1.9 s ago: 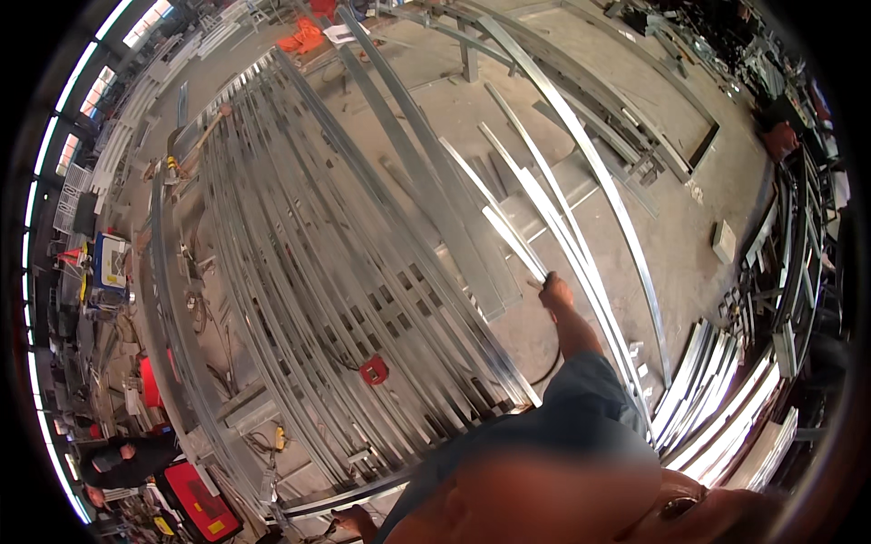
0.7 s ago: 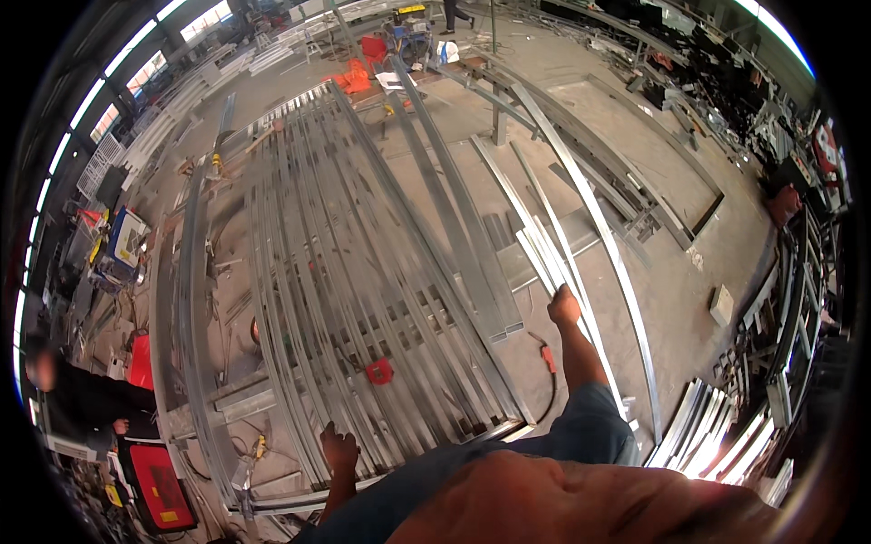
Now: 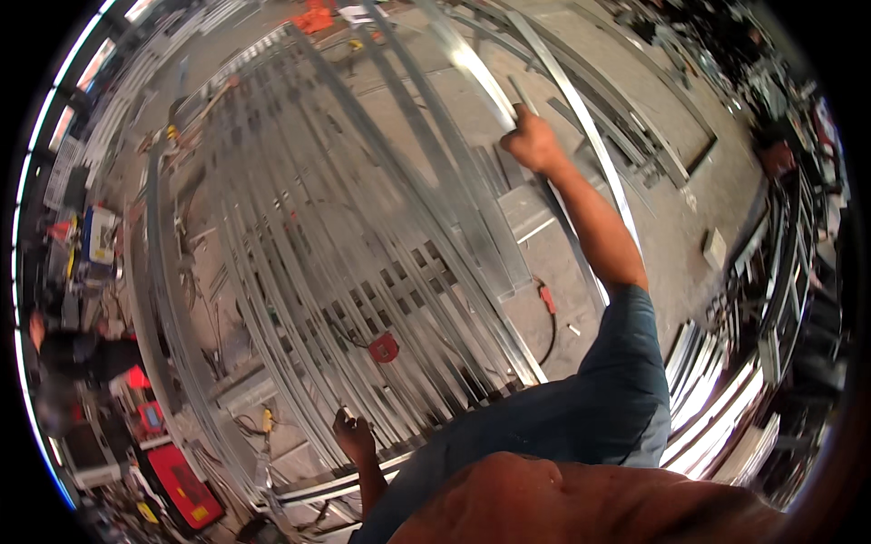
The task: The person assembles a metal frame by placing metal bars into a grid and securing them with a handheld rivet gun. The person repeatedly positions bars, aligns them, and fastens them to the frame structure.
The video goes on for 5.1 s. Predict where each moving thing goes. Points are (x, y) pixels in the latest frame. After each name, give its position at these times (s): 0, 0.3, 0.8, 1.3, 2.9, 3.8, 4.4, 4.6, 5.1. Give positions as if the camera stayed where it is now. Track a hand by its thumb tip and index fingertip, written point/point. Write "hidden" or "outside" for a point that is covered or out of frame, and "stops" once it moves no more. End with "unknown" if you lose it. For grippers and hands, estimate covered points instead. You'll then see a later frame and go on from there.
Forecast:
pair of long galvanized metal bars: (521, 139) (538, 90) (725, 57) hidden hidden hidden (246, 522) (294, 476) (301, 335)
left hand: (359, 420)/(339, 410) (398, 386)/(378, 367) (620, 445)/(571, 334) outside (475, 505)/(471, 474) outside outside/(332, 504) (379, 514)/(348, 501) (401, 494)/(383, 494)
right hand: (511, 141)/(512, 121) (477, 67)/(459, 25) unknown

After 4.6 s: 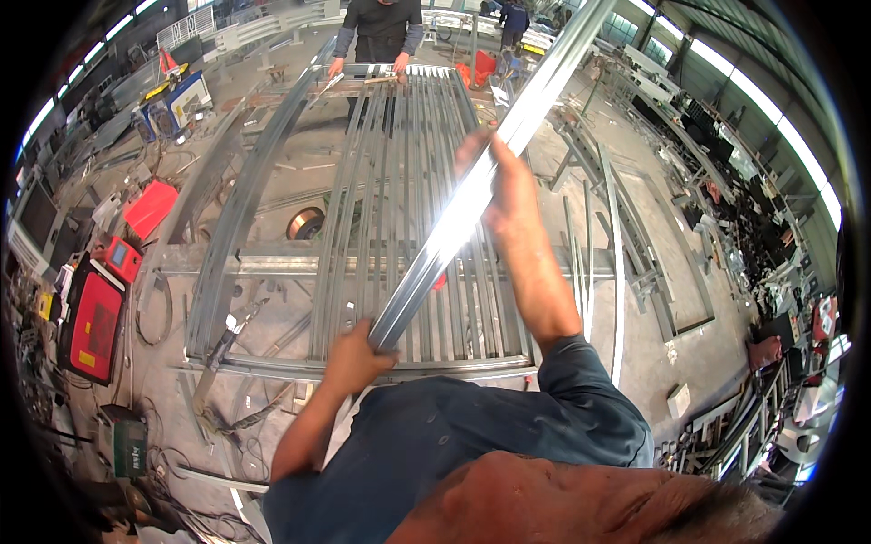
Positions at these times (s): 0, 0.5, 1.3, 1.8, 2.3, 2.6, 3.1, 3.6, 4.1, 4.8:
pair of long galvanized metal bars: (490, 170) (435, 199) (424, 176) (427, 171) (428, 196) stops
long galvanized metal bar: hidden (583, 281) (583, 281) (583, 281) (583, 281) (583, 281) (572, 330) (565, 306) (539, 321) (587, 243)
left hand: (393, 354)/(372, 329) (380, 396)/(356, 394) (389, 329)/(373, 313) (390, 344)/(373, 337) (402, 302)/(397, 290) (413, 325)/(414, 309) (448, 367)/(446, 358) (453, 379)/(443, 371) (463, 354)/(456, 343) (548, 232)/(572, 215)
right hand: (488, 142)/(468, 142) (395, 253)/(389, 260) (395, 229)/(397, 242) (403, 200)/(407, 211) (480, 252)/(485, 250) (561, 352)/(566, 355) (562, 361)/(571, 366) (555, 341)/(568, 337) (536, 347)/(539, 350) (575, 303)/(583, 303)

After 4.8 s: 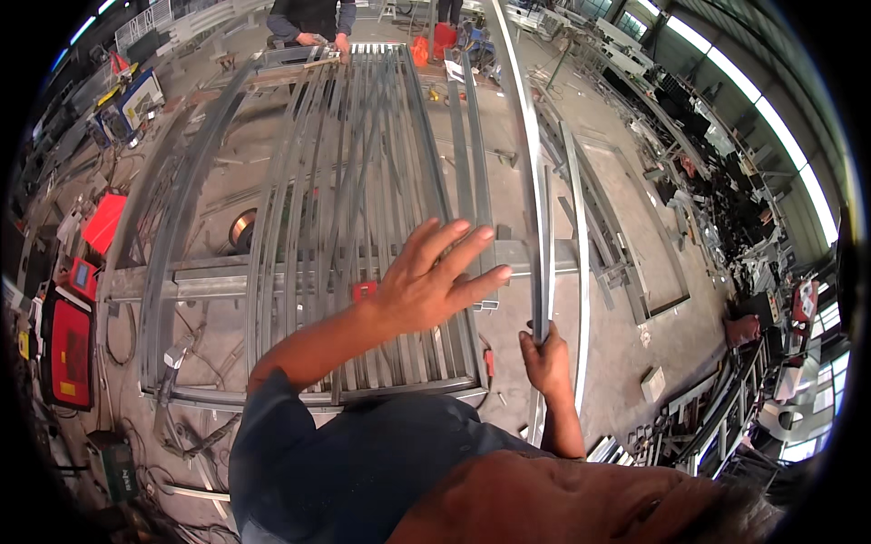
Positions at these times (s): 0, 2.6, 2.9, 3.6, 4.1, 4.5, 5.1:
long galvanized metal bar: (539, 258) (263, 344) (295, 345) (373, 223) (346, 236) (339, 195) (341, 207)
right hand: (520, 336)/(531, 332) (344, 404)/(351, 400) (382, 414)/(389, 384) (380, 229)/(377, 225) (339, 277)/(335, 273) (334, 264)/(334, 239) (420, 375)/(432, 362)

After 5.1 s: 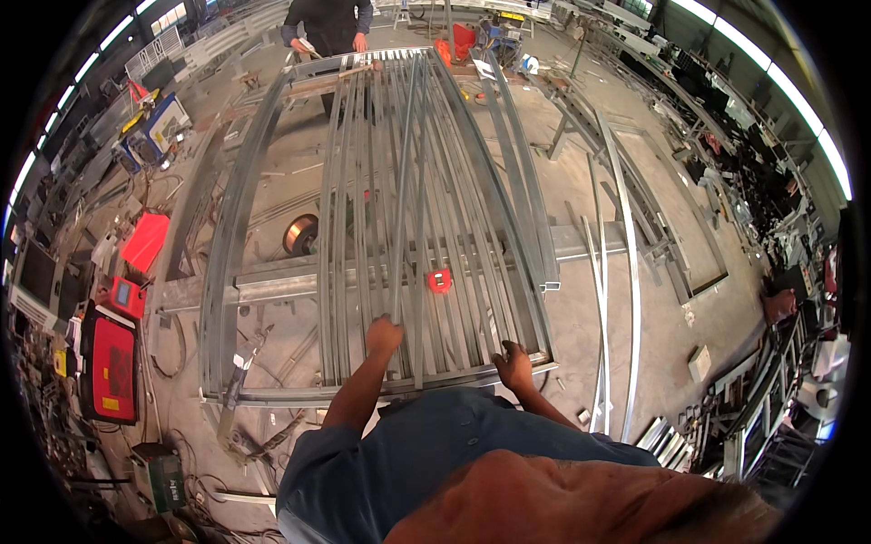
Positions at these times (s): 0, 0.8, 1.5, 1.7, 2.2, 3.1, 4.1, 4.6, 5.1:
long galvanized metal bar: (400, 204) (389, 223) (371, 233) (379, 225) (378, 218) (380, 240) (380, 240) hidden hidden
galvanized metal grid bar: (324, 211) (324, 211) (324, 211) (324, 211) (324, 211) (324, 211) (319, 230) (286, 239) (281, 233)
left hand: (396, 326)/(387, 323) (416, 343)/(412, 335) (378, 359)/(378, 355) (384, 357)/(384, 354) (383, 359)/(383, 354) (363, 374)/(361, 367) (343, 319)/(325, 315) (300, 328)/(284, 323) (365, 336)/(357, 332)
right hand: (494, 355)/(503, 341) (453, 363)/(456, 346) (419, 374)/(424, 352) (403, 383)/(412, 364) (401, 374)/(406, 356) (381, 373)/(382, 358) (378, 376)/(379, 371) (380, 385)/(383, 380) (382, 382)/(383, 376)

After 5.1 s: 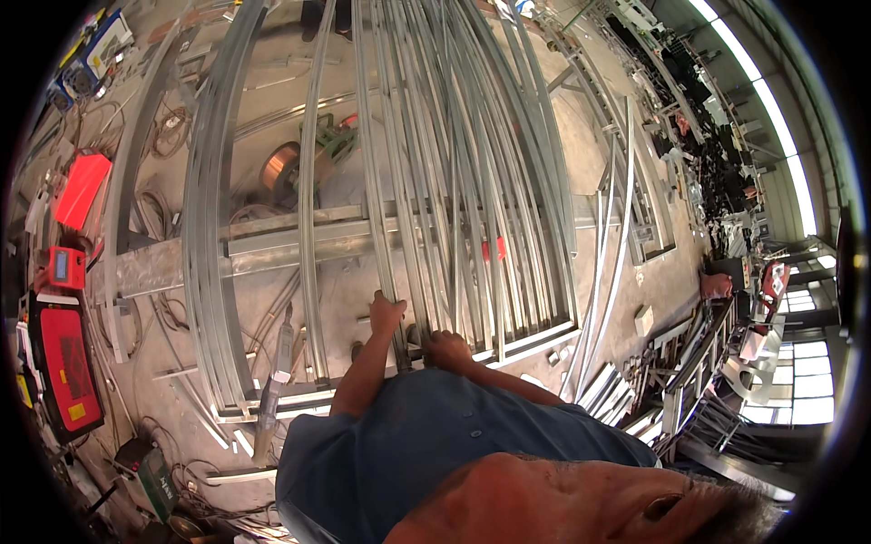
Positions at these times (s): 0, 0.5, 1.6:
galvanized metal grid bar: (370, 174) (339, 186) (355, 141)
left hand: (402, 302)/(385, 296) (356, 309)/(335, 297) (482, 266)/(471, 264)
right hand: (430, 355)/(430, 347) (428, 355)/(427, 347) (413, 350)/(414, 336)

